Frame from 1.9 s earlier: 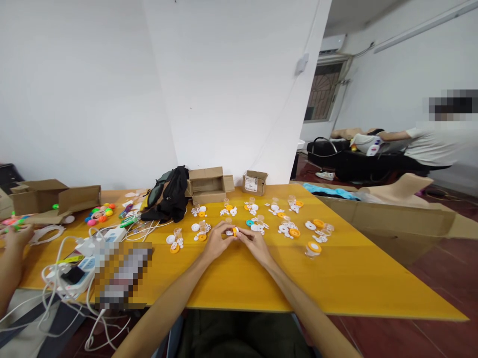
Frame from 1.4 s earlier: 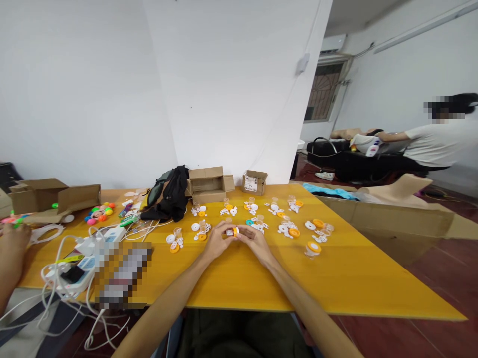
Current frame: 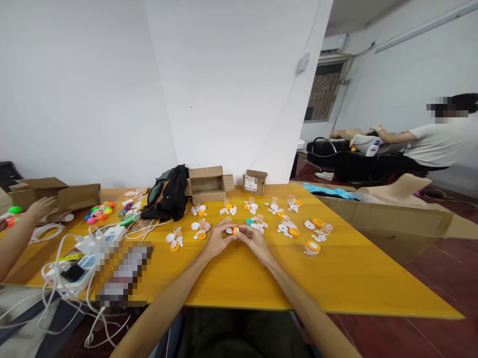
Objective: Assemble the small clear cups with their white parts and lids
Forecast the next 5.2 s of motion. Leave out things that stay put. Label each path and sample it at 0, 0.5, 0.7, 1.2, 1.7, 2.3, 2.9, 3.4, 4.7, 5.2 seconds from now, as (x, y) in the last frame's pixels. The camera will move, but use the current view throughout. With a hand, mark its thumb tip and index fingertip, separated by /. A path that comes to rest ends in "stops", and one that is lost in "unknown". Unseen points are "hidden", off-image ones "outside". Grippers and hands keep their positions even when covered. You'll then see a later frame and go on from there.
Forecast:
small white plastic insert: (230, 231) (230, 230) (233, 232) (238, 235) (240, 233) (238, 232) (239, 229) (237, 230) (240, 232) (240, 233)
left hand: (237, 236)/(239, 227) (238, 238)/(236, 230) (236, 239)/(236, 234) (239, 242)/(238, 236) (238, 244)/(234, 235) (237, 235)/(233, 225) (240, 235)/(238, 223) (237, 235)/(237, 228) stops
right hand: (234, 235)/(232, 231) (233, 235)/(229, 233) (233, 235)/(230, 231) (233, 236)/(234, 236) (236, 234)/(235, 233) (236, 234)/(232, 232) (239, 230)/(236, 226) (234, 234)/(231, 229) (237, 230)/(233, 239) (239, 225)/(238, 243)

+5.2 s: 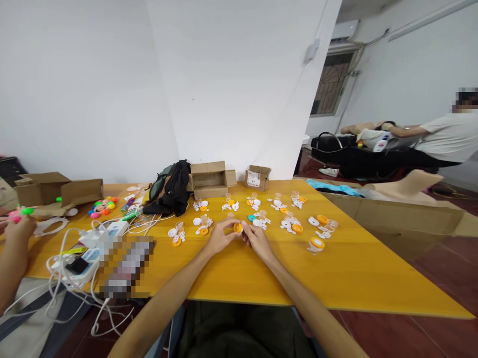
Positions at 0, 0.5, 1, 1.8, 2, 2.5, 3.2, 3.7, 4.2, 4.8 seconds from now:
small white plastic insert: (243, 229) (242, 233) (241, 230) (239, 232) (238, 232) (238, 232) (238, 225) (236, 220) (236, 222) (234, 225)
left hand: (242, 234)/(242, 224) (237, 230)/(234, 219) (236, 234)/(239, 226) (237, 235)/(243, 229) (237, 235)/(242, 231) (239, 234)/(240, 233) (239, 232)/(239, 224) stops
right hand: (242, 221)/(240, 238) (241, 234)/(237, 234) (240, 232)/(235, 230) (239, 233)/(230, 231) (240, 234)/(230, 232) (239, 234)/(231, 234) (241, 224)/(236, 224) stops

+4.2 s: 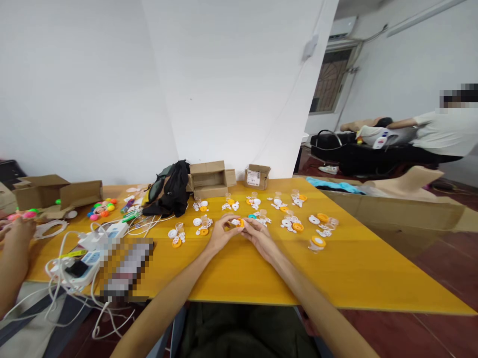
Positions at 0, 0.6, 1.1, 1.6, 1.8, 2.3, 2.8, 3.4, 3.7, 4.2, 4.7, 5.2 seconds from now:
right hand: (244, 224)/(241, 221) (242, 225)/(238, 223) (244, 222)/(240, 233) (241, 224)/(237, 226) (239, 225)/(237, 226) (239, 227)/(236, 229) (239, 227)/(236, 229) (240, 226)/(236, 226) (239, 226)/(236, 228) (241, 224)/(236, 227) stops

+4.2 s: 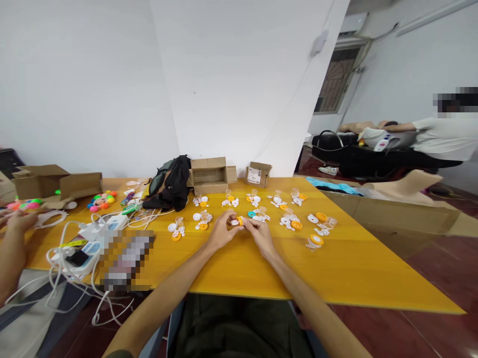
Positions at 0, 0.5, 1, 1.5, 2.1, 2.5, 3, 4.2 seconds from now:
small white plastic insert: (235, 222) (234, 222) (235, 222) (234, 223) (234, 223) (238, 218) (243, 214) (237, 217)
left hand: (241, 227)/(239, 219) (238, 227)/(241, 221) (241, 225)/(239, 222) (239, 227)/(241, 220) (239, 227)/(241, 222) (240, 229)/(240, 213) (227, 222)/(237, 213) (238, 217)/(234, 214)
right hand: (241, 220)/(236, 222) (240, 221)/(235, 220) (240, 221)/(236, 220) (240, 221)/(236, 221) (240, 221)/(235, 223) (246, 217)/(240, 218) (249, 214)/(244, 212) (241, 220)/(241, 216)

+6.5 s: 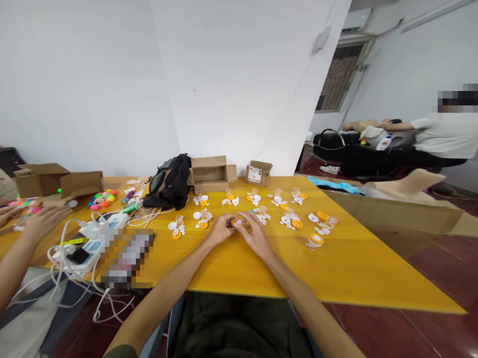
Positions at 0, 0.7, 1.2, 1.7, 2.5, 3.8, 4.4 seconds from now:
left hand: (240, 229)/(241, 222) (242, 229)/(239, 220) (241, 231)/(239, 219) (242, 232)/(240, 220) (242, 232)/(240, 221) (243, 227)/(244, 226) (239, 219)/(242, 221)

